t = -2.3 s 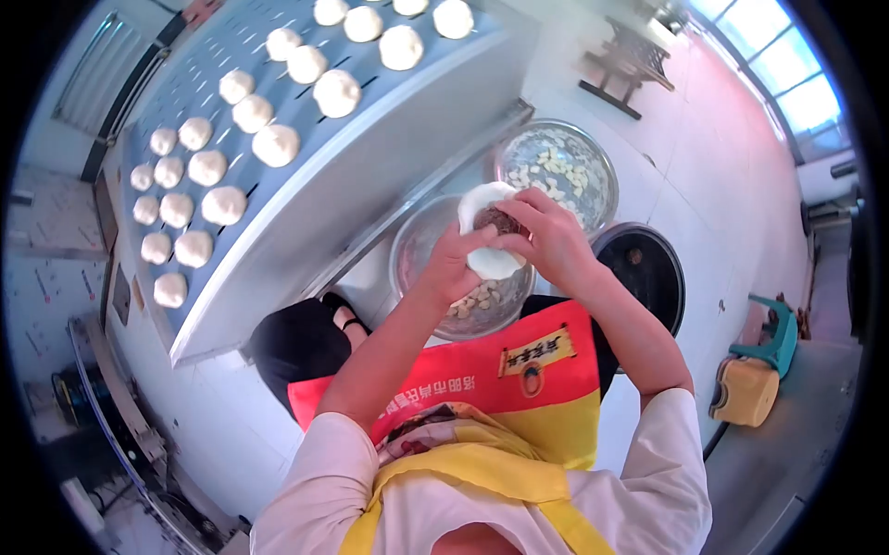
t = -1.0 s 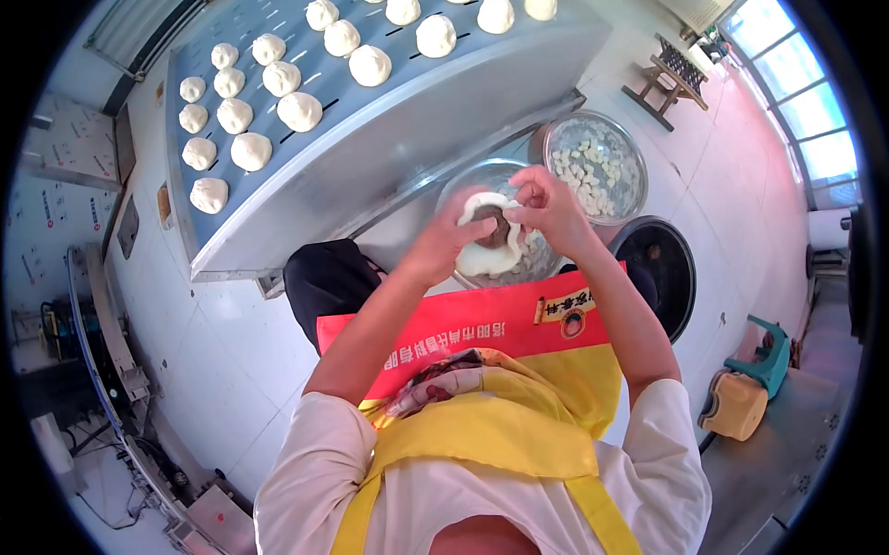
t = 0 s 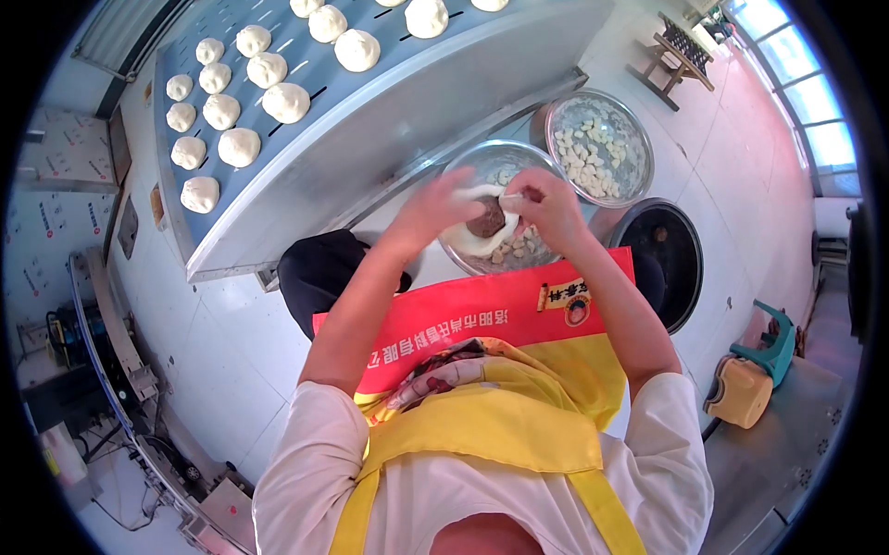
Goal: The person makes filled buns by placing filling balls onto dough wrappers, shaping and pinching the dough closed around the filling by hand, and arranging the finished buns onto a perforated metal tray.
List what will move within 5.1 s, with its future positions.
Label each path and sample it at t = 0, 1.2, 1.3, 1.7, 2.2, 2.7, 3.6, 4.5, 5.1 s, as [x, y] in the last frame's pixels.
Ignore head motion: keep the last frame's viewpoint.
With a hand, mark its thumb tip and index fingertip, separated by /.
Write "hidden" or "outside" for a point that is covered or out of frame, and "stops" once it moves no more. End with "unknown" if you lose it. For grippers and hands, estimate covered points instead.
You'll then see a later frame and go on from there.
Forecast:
white dough bun: [481, 225] [483, 213] [484, 223] [485, 233] [486, 234] [486, 233] [485, 240] [499, 243] [514, 243]
left hand: [481, 210]/[479, 178] [469, 200]/[471, 185] [478, 213]/[481, 196] [479, 211]/[480, 201] [483, 214]/[488, 201] [456, 195]/[490, 201] [466, 202]/[497, 209] [494, 192]/[525, 219] [495, 188]/[530, 201]
right hand: [505, 205]/[508, 197] [501, 208]/[508, 202] [497, 215]/[502, 209] [497, 225]/[499, 216] [498, 219]/[499, 214] [494, 226]/[497, 220] [490, 231]/[496, 223] [486, 240]/[493, 202] [494, 244]/[486, 206]

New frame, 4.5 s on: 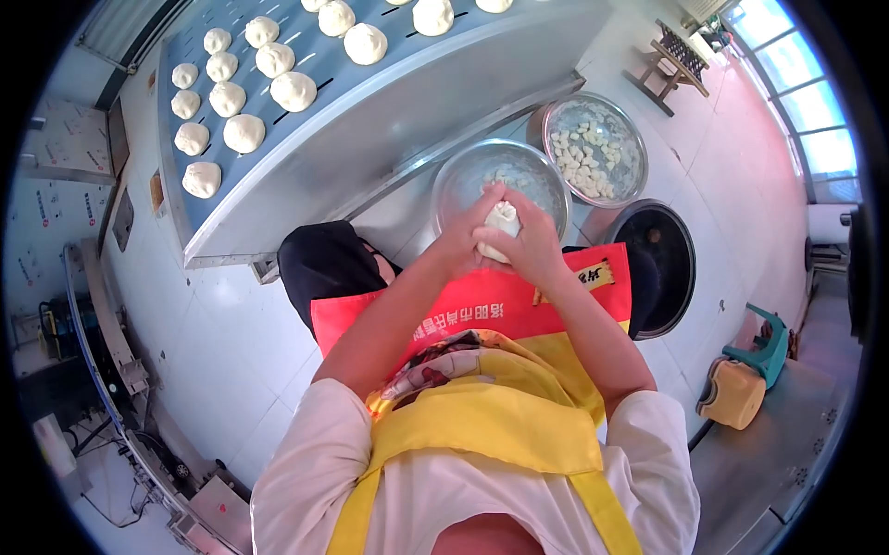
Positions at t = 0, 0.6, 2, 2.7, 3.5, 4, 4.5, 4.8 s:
left hand: [495, 180]/[524, 207] [497, 174]/[530, 189] [479, 166]/[516, 173] [493, 188]/[518, 200] [477, 180]/[508, 191] [473, 187]/[501, 186] [482, 193]/[506, 195] [477, 190]/[507, 203]
right hand: [486, 225]/[494, 190] [496, 226]/[488, 190] [483, 211]/[492, 180] [489, 222]/[482, 192] [481, 222]/[469, 198] [480, 218]/[475, 190] [483, 227]/[471, 201] [480, 226]/[472, 201]

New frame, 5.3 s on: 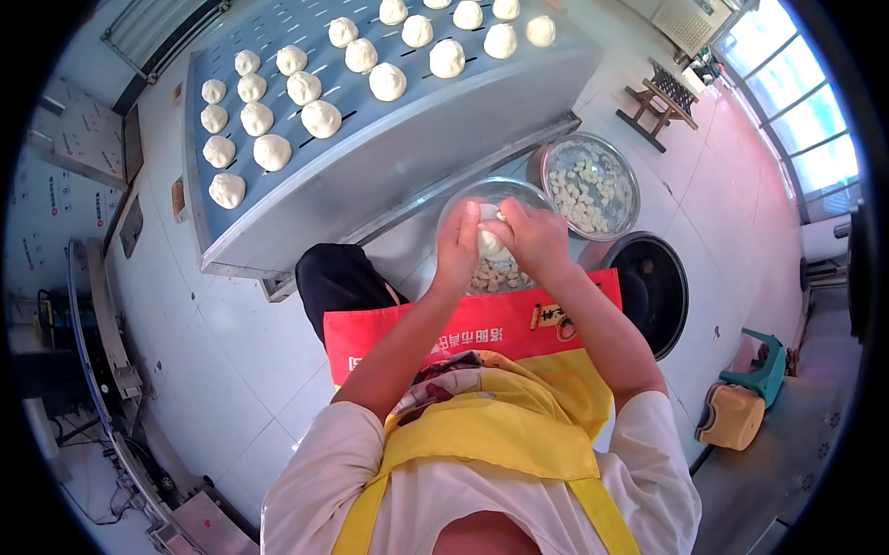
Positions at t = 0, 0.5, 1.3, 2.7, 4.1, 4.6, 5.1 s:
white dough bun: [490, 233] [487, 212] [503, 208] [509, 211] [488, 209] [458, 208] [433, 210]
left hand: [463, 204]/[482, 203] [479, 214]/[485, 184] [505, 225]/[525, 215] [473, 170]/[517, 190] [452, 175]/[497, 186] [428, 169]/[469, 178] [397, 166]/[451, 174]
right hand: [485, 229]/[505, 219] [513, 196]/[515, 188] [548, 190]/[558, 195] [490, 220]/[507, 184] [461, 235]/[487, 168] [436, 226]/[450, 163] [418, 236]/[432, 166]

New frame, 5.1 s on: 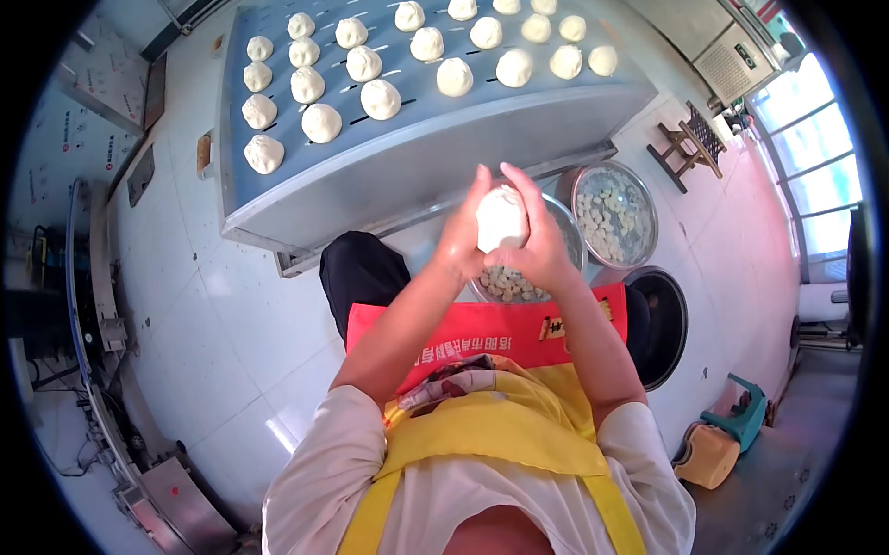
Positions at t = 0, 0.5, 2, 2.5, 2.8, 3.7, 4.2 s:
white dough bun: [500, 219] [491, 229] [336, 3] [337, 14] stops
left hand: [473, 168]/[520, 187] [463, 183]/[502, 193] [231, 164]/[213, 146] stops
right hand: [483, 242]/[509, 176] [468, 261]/[485, 182] [330, 8]/outside [341, 18]/[327, 10] [343, 20]/[331, 17] [339, 22]/[331, 15] outside

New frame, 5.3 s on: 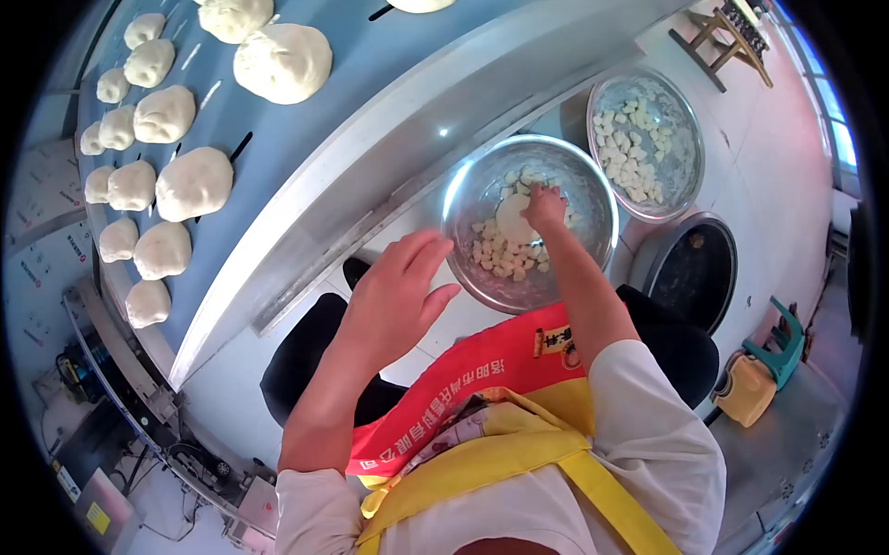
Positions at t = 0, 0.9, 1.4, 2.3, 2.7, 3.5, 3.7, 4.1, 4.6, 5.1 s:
white dough wrapper: [515, 218] [600, 274] [474, 243] [633, 252] [579, 322] [550, 380] [545, 383] [536, 373] [528, 366] [525, 343]
brown filling ball: hidden [761, 322] [700, 243] [733, 306] [621, 390] [562, 443] [555, 448] [548, 433] [541, 429] [540, 414]
left hand: [453, 290]/[450, 246] [601, 267]/[639, 255] [543, 213]/[556, 212] [649, 233]/[671, 238] [612, 368]/[620, 308] [568, 426]/[562, 370] [557, 421]/[556, 366] [549, 392]/[544, 355] [542, 382]/[538, 350] [528, 387]/[523, 341]
right hand: [523, 211]/[533, 197] [664, 306]/[676, 287] [695, 241]/[703, 251] [719, 326]/[735, 279] [629, 374]/[649, 335] [591, 389]/[598, 382] [581, 403]/[591, 393] [571, 400]/[580, 395] [563, 396]/[570, 388] [565, 388]/[571, 378]

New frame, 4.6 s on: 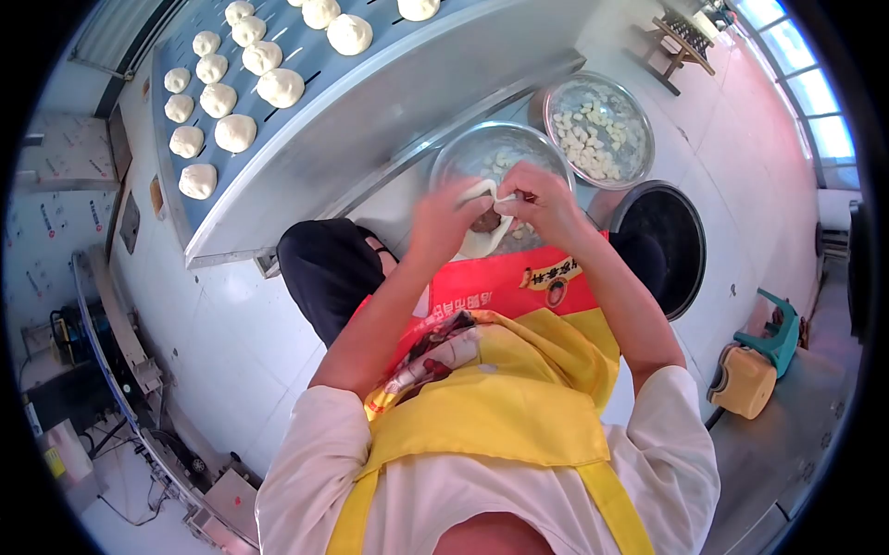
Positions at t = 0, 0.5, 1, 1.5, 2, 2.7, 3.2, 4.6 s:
white dough wrapper: [482, 221] [478, 203] [481, 206] [487, 210] [484, 197] [480, 208] [479, 212] [509, 220]
left hand: [485, 200]/[481, 183] [474, 203]/[469, 176] [480, 198]/[483, 180] [484, 198]/[484, 182] [483, 191]/[479, 172] [453, 185]/[475, 180] [452, 170]/[486, 182] [494, 166]/[526, 190]

